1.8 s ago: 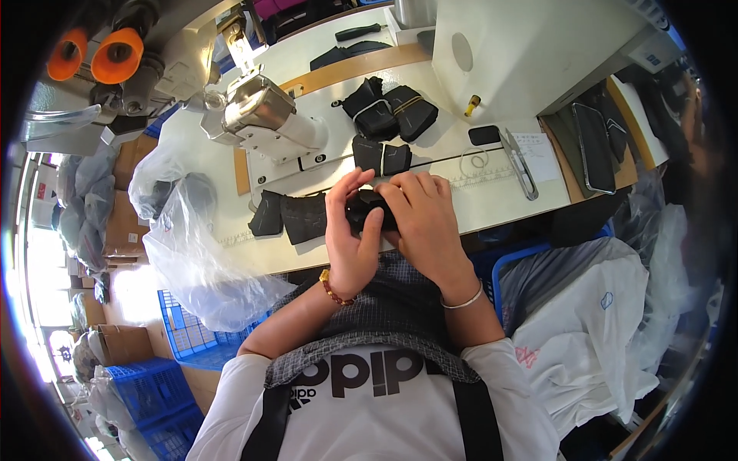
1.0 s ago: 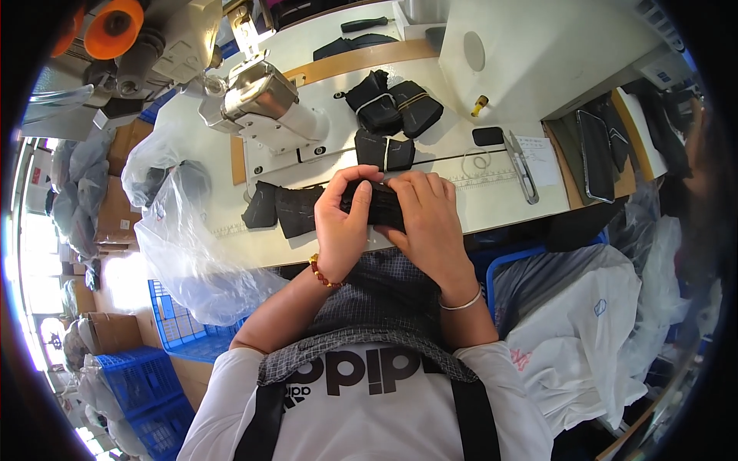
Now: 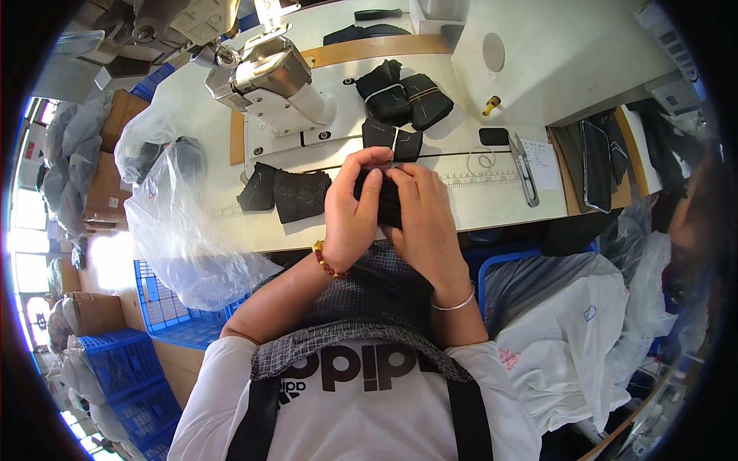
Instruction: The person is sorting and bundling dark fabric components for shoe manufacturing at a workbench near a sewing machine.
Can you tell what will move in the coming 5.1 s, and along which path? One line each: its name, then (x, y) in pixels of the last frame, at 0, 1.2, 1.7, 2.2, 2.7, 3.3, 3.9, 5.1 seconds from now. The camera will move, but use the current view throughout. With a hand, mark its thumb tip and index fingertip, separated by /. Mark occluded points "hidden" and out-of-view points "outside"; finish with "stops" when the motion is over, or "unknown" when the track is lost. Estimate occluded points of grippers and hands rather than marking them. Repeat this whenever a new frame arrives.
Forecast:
thick stack of black fabric pieces: (379, 198) (385, 185) (385, 189) (384, 186) (391, 184) (390, 185) (388, 184) (392, 191)
left hand: (376, 172)/(384, 151) (366, 212)/(373, 190) (363, 215)/(379, 188) (365, 212)/(365, 177) (383, 226)/(354, 164) (380, 201)/(366, 169) (377, 205)/(368, 187) (363, 230)/(370, 214)
right hand: (389, 221)/(393, 172) (391, 210)/(397, 162) (394, 213)/(390, 163) (396, 215)/(389, 184) (395, 211)/(392, 183) (395, 212)/(392, 182) (392, 211)/(392, 182) (389, 213)/(398, 188)

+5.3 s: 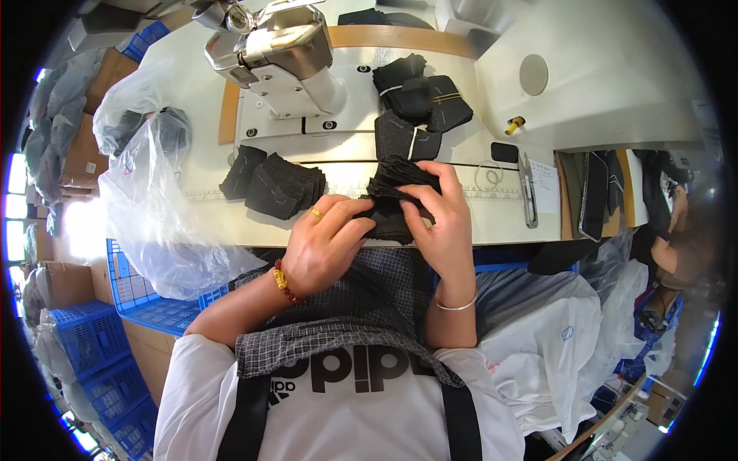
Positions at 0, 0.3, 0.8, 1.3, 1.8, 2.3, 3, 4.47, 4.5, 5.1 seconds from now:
thick stack of black fabric pieces: (395, 197) (395, 198) (396, 191) (392, 187) (384, 179) (375, 184) (375, 192) (381, 196) stops
left hand: (357, 237)/(368, 223) (354, 240)/(364, 224) (365, 216)/(371, 188) (363, 214)/(387, 190) (375, 191)/(368, 138) (368, 173)/(375, 158) (384, 179)/(390, 163) (363, 177)/(374, 159) stops
right hand: (402, 207)/(405, 191) (405, 201)/(409, 187) (401, 198)/(406, 185) (403, 195)/(407, 184) (390, 209)/(398, 186) (377, 213)/(375, 196) (382, 208)/(394, 169) (411, 200)/(415, 196) (411, 201)/(415, 196) (408, 206)/(410, 199)

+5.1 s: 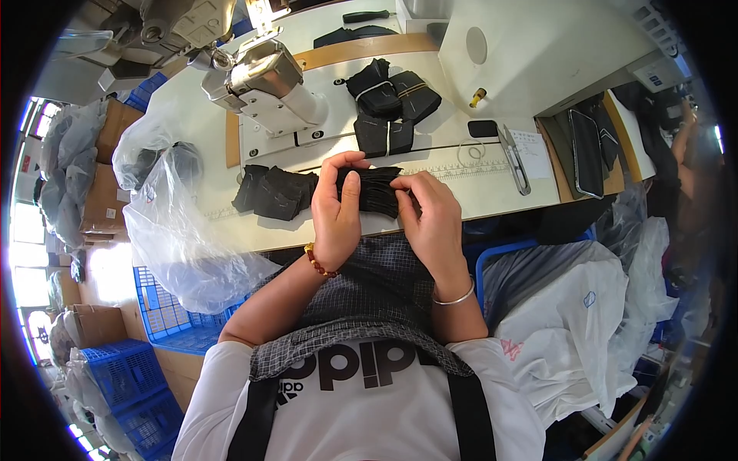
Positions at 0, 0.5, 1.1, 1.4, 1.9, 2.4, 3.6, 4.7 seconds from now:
thick stack of black fabric pieces: (372, 190) (372, 193) (373, 190) (373, 194) (379, 194) (379, 193) (384, 198) (371, 206)
left hand: (352, 173)/(359, 156) (364, 180)/(358, 154) (357, 179)/(358, 154) (362, 177)/(362, 155) (364, 171)/(366, 157) (367, 171)/(366, 157) (367, 159)/(372, 151) (371, 240)/(379, 172)
right hand: (399, 194)/(399, 187) (389, 189)/(387, 182) (379, 202)/(401, 157) (371, 218)/(398, 157) (409, 171)/(404, 152) (418, 160)/(401, 155) (378, 233)/(384, 162) (387, 217)/(382, 189)

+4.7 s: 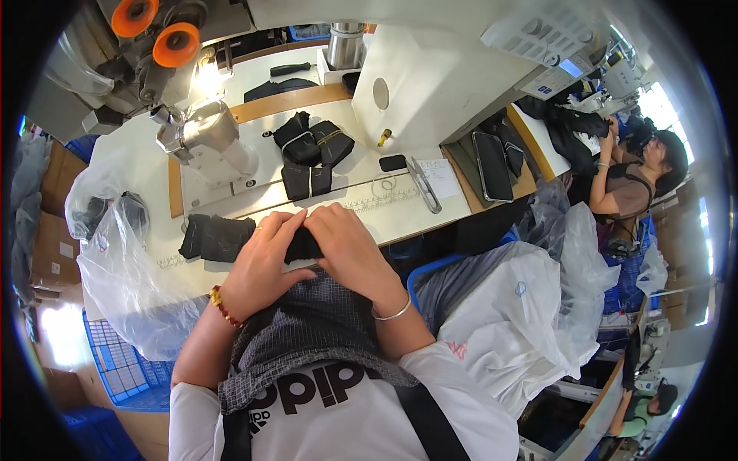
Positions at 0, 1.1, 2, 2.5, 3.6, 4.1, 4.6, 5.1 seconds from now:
thick stack of black fabric pieces: (302, 242) (295, 280) (237, 273) (235, 273) (218, 319) (265, 231) (305, 135) (305, 138)
pale rubber band: (387, 184) hidden (256, 315) (263, 268) (264, 308) (270, 232) (314, 128) (317, 137)
left hand: (306, 272)/(305, 211) (263, 300)/(295, 258) (230, 301)/(231, 275) (222, 288)/(223, 258) (196, 343)/(208, 301) (262, 238)/(258, 212) (301, 128)/(298, 111) (227, 222)/(227, 205)
right hand: (317, 250)/(309, 226) (319, 255)/(319, 252) (271, 358)/(253, 345) (287, 288)/(283, 284) (286, 256)/(248, 260) (281, 282)/(272, 269) (339, 201)/(339, 188) (326, 204)/(334, 182)

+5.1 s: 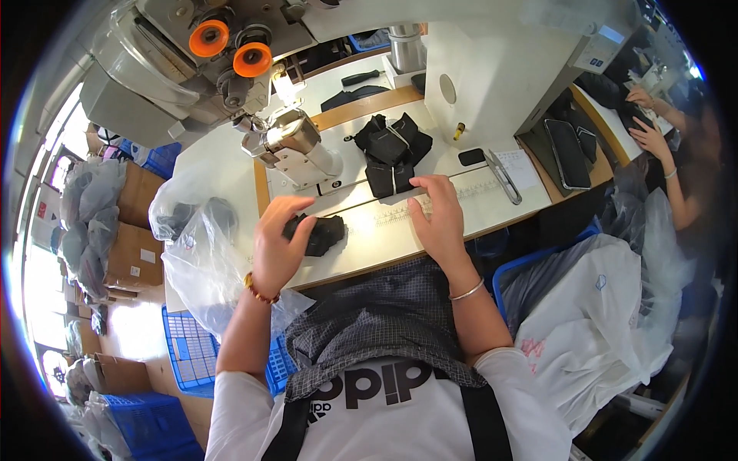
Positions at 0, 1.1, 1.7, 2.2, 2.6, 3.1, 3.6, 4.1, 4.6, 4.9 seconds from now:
thick stack of black fabric pieces: (385, 143) (385, 143) (385, 143) (389, 145) (386, 145) (388, 144) (378, 111) (378, 103) stops
flat black fabric bundle with white band: (390, 179) (384, 175) (389, 177) (389, 177) (389, 177) (389, 177) (389, 177) (392, 156) (375, 127) (383, 132)
pale rubber band: (397, 136) (397, 136) (397, 136) (392, 145) (388, 143) (380, 143) (378, 124) (376, 102) hidden hidden
left hand: (313, 220)/(313, 205) (315, 258)/(309, 249) (314, 257)/(309, 249) (316, 258)/(311, 252) (317, 258)/(313, 255) (315, 258)/(312, 255) (314, 258)/(310, 252) (314, 258)/(311, 253) (306, 258)/(304, 253) (302, 258)/(300, 252)
right hand: (410, 201)/(415, 180) (403, 196)/(379, 155) (399, 155)/(374, 108) (423, 162)/(371, 132) (437, 159)/(379, 121) (417, 143)/(370, 133) (395, 135)/(367, 93) (402, 178)/(380, 133) (364, 159)/(369, 102) (343, 233)/(347, 214)

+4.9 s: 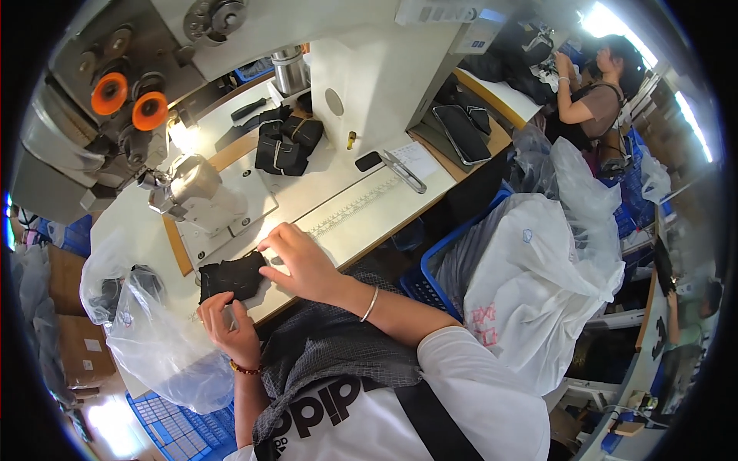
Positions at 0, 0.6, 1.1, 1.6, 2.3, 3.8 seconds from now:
larger loose pile of black fabric: (242, 274) (242, 280) (242, 276) (243, 276) (246, 278) (210, 278)
smaller loose pile of black fabric: (211, 280) (211, 280) (211, 280) (214, 281) (216, 284) (198, 319)
left hand: (236, 303)/(232, 298) (233, 304)/(228, 296) (220, 307)/(206, 294) (249, 299)/(225, 279) (228, 301)/(212, 285) (201, 324)/(173, 303)
right hand: (266, 268)/(264, 247) (261, 298)/(251, 255) (264, 277)/(262, 237) (265, 293)/(247, 251) (266, 287)/(247, 262) (227, 283)/(201, 254)

